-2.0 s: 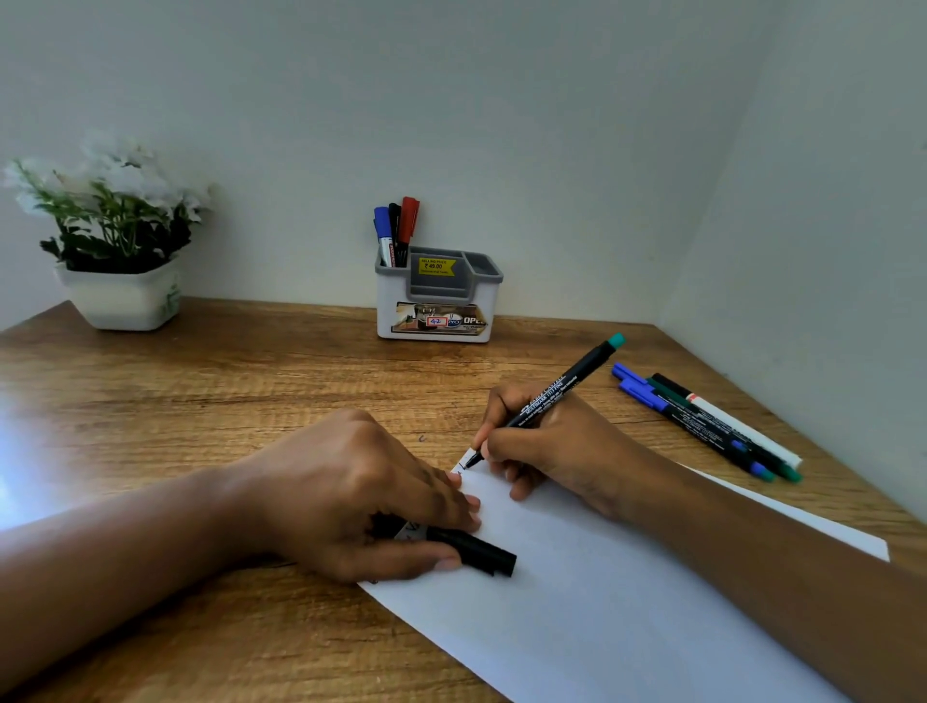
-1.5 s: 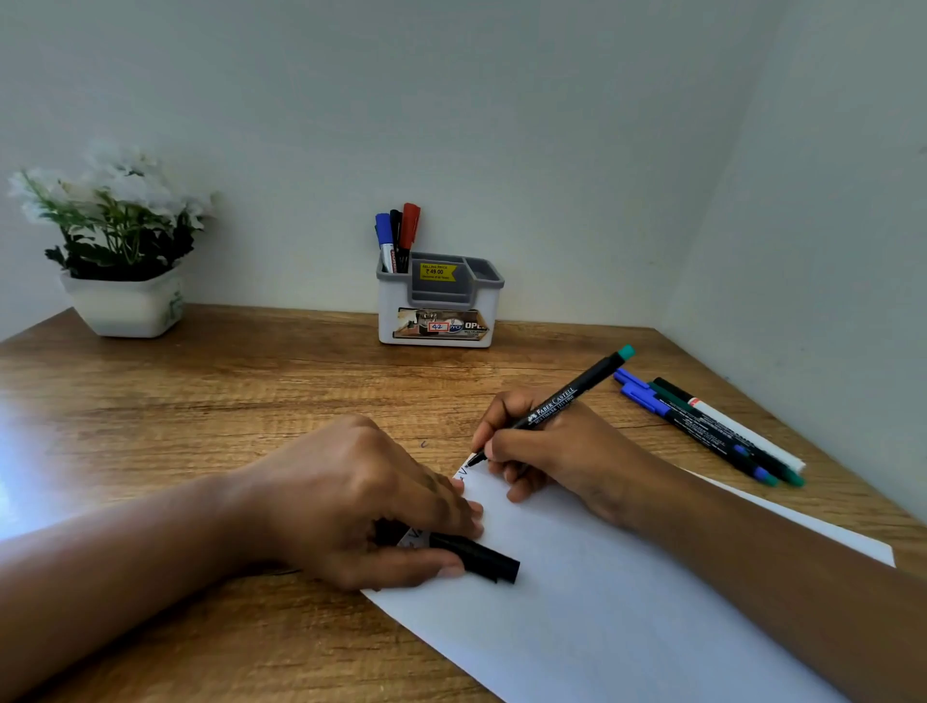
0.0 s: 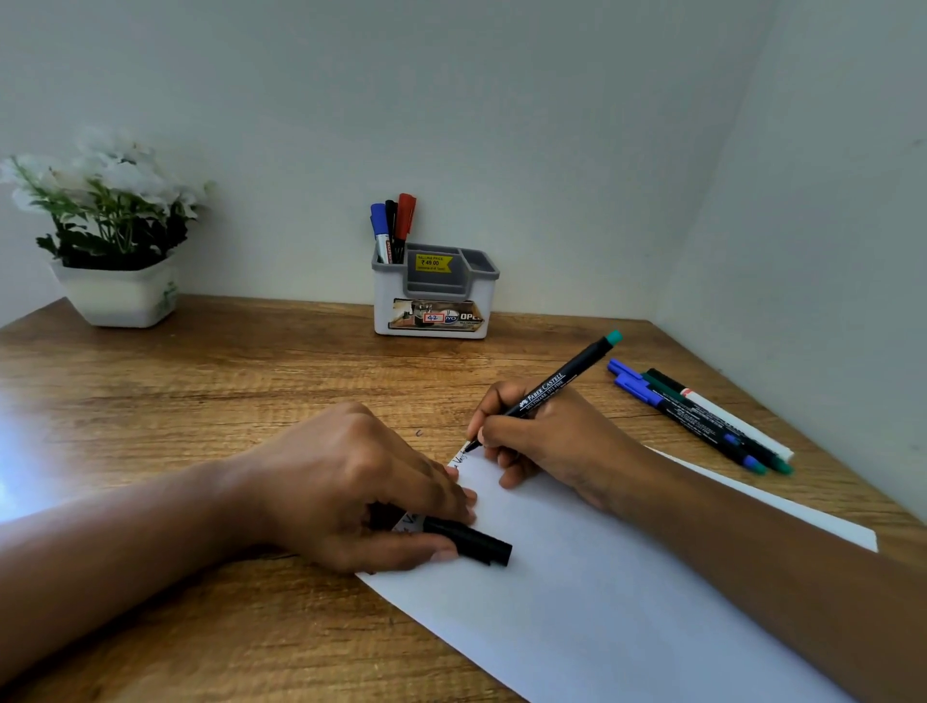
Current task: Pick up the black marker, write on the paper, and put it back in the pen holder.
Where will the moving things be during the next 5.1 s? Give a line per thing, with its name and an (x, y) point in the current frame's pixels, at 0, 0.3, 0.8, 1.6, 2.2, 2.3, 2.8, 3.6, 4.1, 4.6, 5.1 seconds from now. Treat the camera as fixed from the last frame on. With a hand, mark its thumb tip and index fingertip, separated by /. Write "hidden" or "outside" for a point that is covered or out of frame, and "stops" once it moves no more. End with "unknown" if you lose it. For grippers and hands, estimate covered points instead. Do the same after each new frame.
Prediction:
black marker with teal end: (545, 390) (550, 384) (567, 374) (543, 393) (549, 388) (548, 387) (579, 376) (546, 347) (545, 338) (592, 210) (498, 244)
black marker cap: (468, 541) (467, 541) (468, 541) (469, 540) (469, 540) (468, 539) (469, 511) (453, 392) (456, 382) hidden hidden
left hand: (453, 545)/(476, 516) (454, 545)/(477, 517) (453, 549)/(477, 518) (453, 545)/(475, 517) (454, 545)/(474, 517) (454, 545)/(474, 517) (460, 510)/(480, 481) (438, 409)/(446, 399) (458, 404)/(465, 377) (440, 320)/(382, 251) (433, 296)/(381, 258)
right hand: (471, 430)/(467, 437) (472, 425)/(469, 435) (482, 394)/(483, 410) (471, 439)/(465, 440) (474, 431)/(469, 433) (471, 430)/(465, 433) (490, 398)/(485, 395) (507, 348)/(500, 361) (489, 354)/(483, 357) (582, 217)/(555, 247) (515, 218)/(516, 209)

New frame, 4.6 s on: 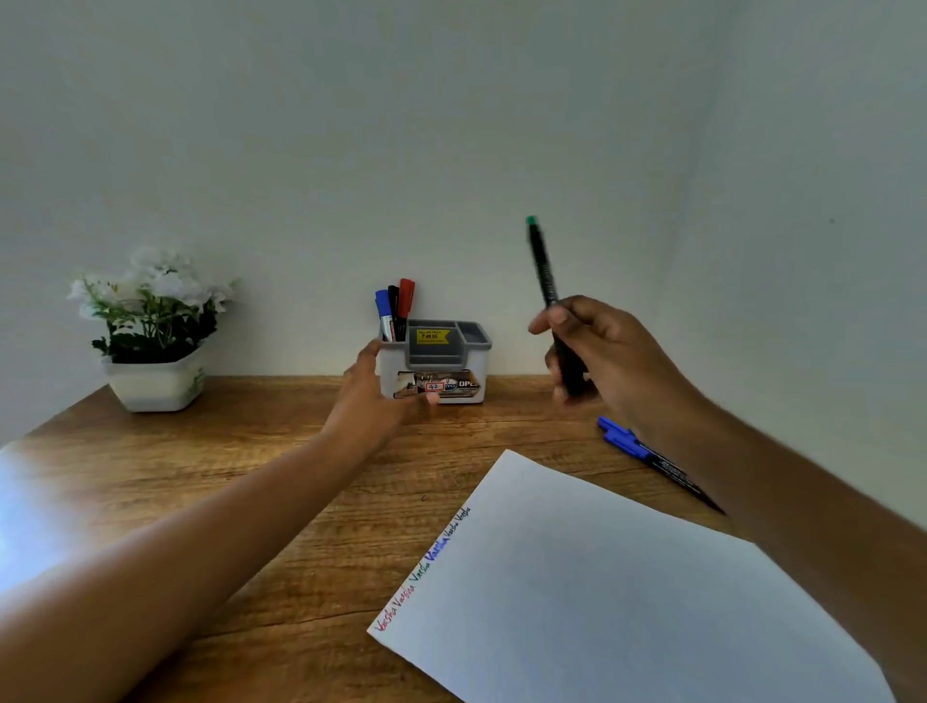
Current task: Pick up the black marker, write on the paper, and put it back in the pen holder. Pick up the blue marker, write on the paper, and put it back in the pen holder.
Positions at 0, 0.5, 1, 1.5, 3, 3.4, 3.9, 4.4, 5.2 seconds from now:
black marker with teal end: (553, 307) (488, 320) (479, 316) stops
blue marker with black barrel: (669, 473) (669, 473) (669, 473) (669, 473) (527, 452) (515, 453) (512, 437) (585, 413) (552, 456)
blue marker cap: hidden hidden hidden hidden (470, 461) (472, 460) (460, 446) (471, 484) (465, 557)
left hand: (440, 392)/(387, 333) (433, 367)/(386, 336) (435, 366)/(388, 334) (439, 410)/(394, 369) (478, 473)/(482, 461) (473, 471)/(480, 479) (447, 447)/(458, 442) (485, 488)/(492, 478) (471, 568)/(493, 536)
right hand: (551, 306)/(532, 330) (502, 296)/(502, 289) (459, 311)/(492, 308) (580, 404)/(587, 401) (501, 459)/(504, 453) (504, 458)/(513, 453) (524, 434)/(526, 432) (564, 401)/(552, 397) (489, 482)/(483, 478)

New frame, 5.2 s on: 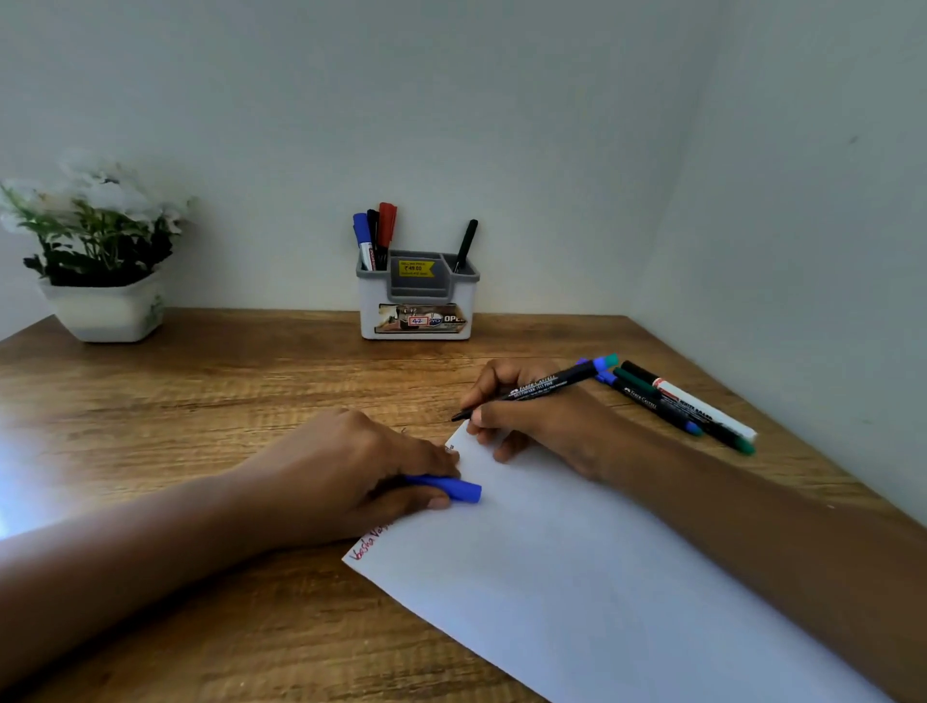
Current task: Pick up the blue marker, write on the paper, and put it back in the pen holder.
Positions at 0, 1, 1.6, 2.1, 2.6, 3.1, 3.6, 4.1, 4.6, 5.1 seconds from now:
blue marker with black barrel: (539, 387) (527, 378) (528, 374) (529, 372) (530, 371) (530, 372) (585, 336) (567, 332) (507, 362) (560, 279)
blue marker cap: (446, 487) (446, 486) (445, 487) (445, 486) (445, 486) (444, 486) (436, 442) (420, 388) (428, 395) hidden
left hand: (452, 496)/(476, 466) (453, 497)/(474, 468) (452, 498)/(474, 468) (452, 500)/(474, 469) (454, 500)/(474, 470) (454, 502)/(474, 471) (451, 445)/(461, 443) (429, 396)/(439, 383) (440, 404)/(439, 406) (449, 365)/(452, 336)
right hand: (472, 414)/(466, 410) (466, 420)/(465, 419) (467, 419)/(467, 420) (466, 414)/(464, 417) (467, 412)/(466, 415) (468, 410)/(465, 415) (504, 362)/(515, 356) (496, 341)/(484, 348) (441, 373)/(456, 375) (493, 305)/(483, 309)

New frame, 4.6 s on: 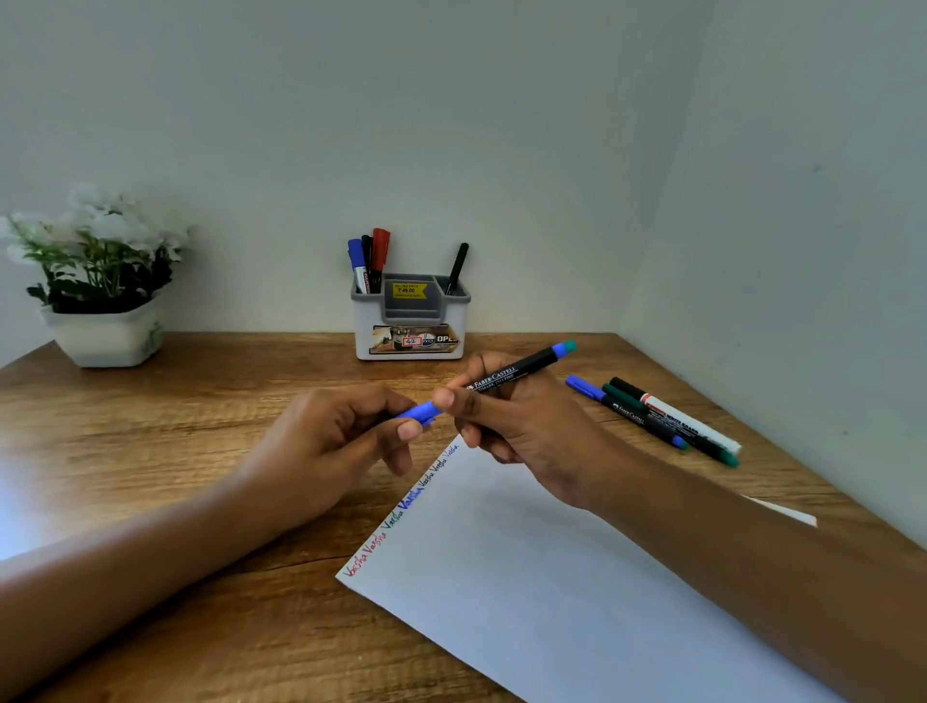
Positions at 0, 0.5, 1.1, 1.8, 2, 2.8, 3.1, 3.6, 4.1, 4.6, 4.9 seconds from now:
blue marker with black barrel: (490, 383) (525, 318) (497, 252) (459, 264) stops
blue marker with black barrel: (627, 412) (627, 412) (627, 412) hidden hidden (625, 417) (531, 411) (507, 400) (556, 339) (562, 362) (520, 385)
blue marker cap: hidden hidden hidden hidden hidden hidden hidden (447, 412) (447, 430) (430, 491) (430, 492)
left hand: (431, 423)/(431, 425) (439, 385)/(442, 357) (408, 313)/(345, 269) (402, 316)/(352, 279) (404, 318)/(348, 279) (475, 503)/(455, 411) (477, 491)/(452, 382) (456, 417)/(444, 443) (464, 445)/(460, 424) (439, 499)/(457, 477) (437, 501)/(450, 482)
right hand: (432, 393)/(447, 395) (480, 328)/(471, 331) (516, 249)/(515, 264) (439, 276)/(465, 273) (443, 274)/(480, 278) (599, 411)/(616, 406) (516, 421)/(522, 411) (504, 405)/(497, 397) (551, 355)/(535, 322) (503, 366)/(517, 370) (472, 409)/(458, 406)

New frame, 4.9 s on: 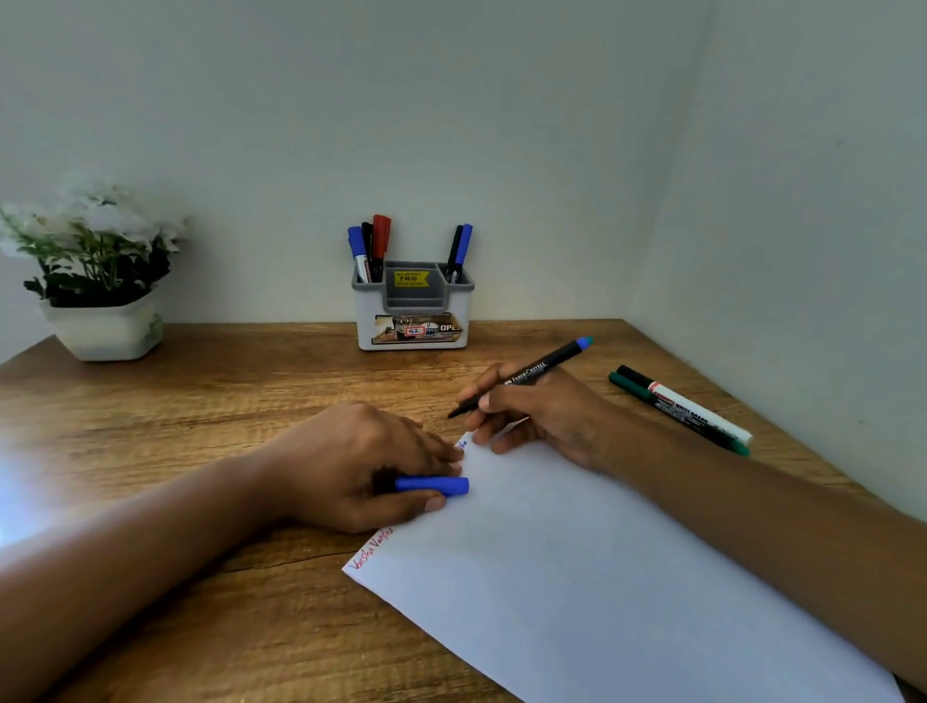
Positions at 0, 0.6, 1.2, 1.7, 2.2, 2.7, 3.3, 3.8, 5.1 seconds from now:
left hand: (440, 495)/(454, 475) (444, 494)/(468, 467) stops
right hand: (476, 400)/(461, 397) (471, 414)/(471, 415) (472, 416)/(469, 416) (472, 416)/(471, 419) (471, 413)/(471, 416) (474, 408)/(475, 413) stops

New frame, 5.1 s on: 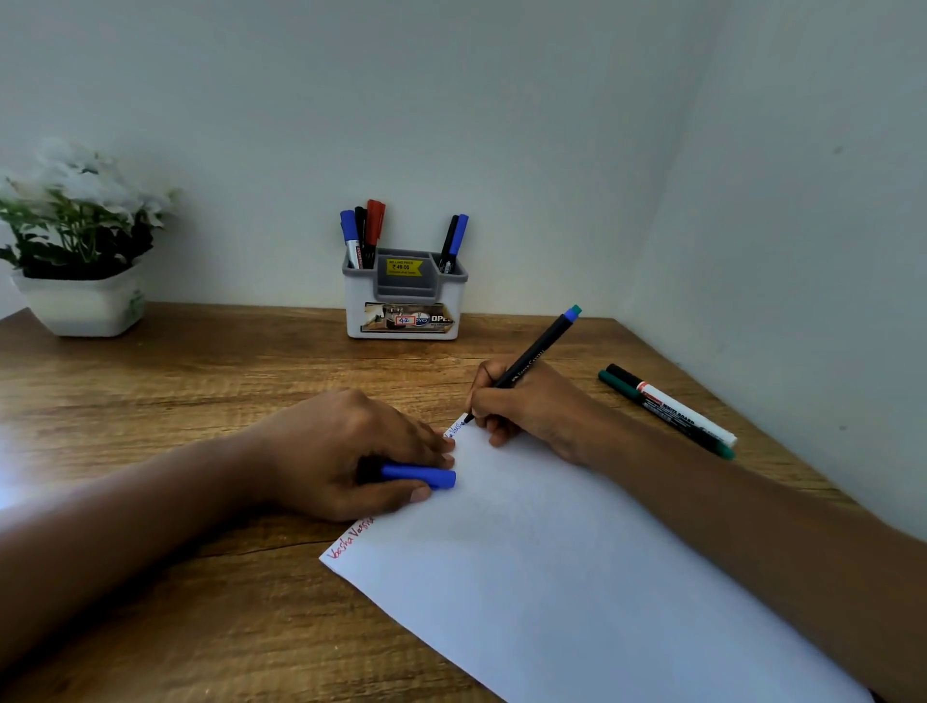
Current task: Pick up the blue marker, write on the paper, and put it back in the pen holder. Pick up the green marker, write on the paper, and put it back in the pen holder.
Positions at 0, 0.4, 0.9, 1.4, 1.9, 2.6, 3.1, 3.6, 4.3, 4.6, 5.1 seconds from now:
blue marker with black barrel: (524, 362) (550, 351) (583, 319) (508, 341) (512, 311) (501, 230) (464, 243) (464, 237) (473, 241) stops
blue marker cap: (420, 475) (420, 475) (415, 390) (408, 374) (444, 365) hidden hidden hidden hidden hidden hidden
green marker with black barrel: (666, 416) (666, 416) (666, 416) (666, 416) (666, 416) (666, 416) hidden hidden (682, 416) (634, 418) (489, 398)
left hand: (428, 484)/(453, 457) (430, 482)/(454, 455) (428, 389)/(438, 402) (418, 376)/(434, 393) (451, 343)/(462, 399) (418, 335)/(396, 267) (397, 330)/(373, 257) (394, 335)/(375, 260) (459, 462)/(433, 388) (454, 470)/(438, 383) (441, 403)/(448, 381)
right hand: (465, 404)/(468, 409) (482, 378)/(478, 378) (490, 349)/(496, 336) (474, 339)/(478, 348) (461, 316)/(485, 340) (516, 233)/(524, 251) (467, 240)/(481, 231) (439, 256)/(481, 259) (627, 399)/(646, 382) (583, 411)/(597, 401) (461, 405)/(464, 390)

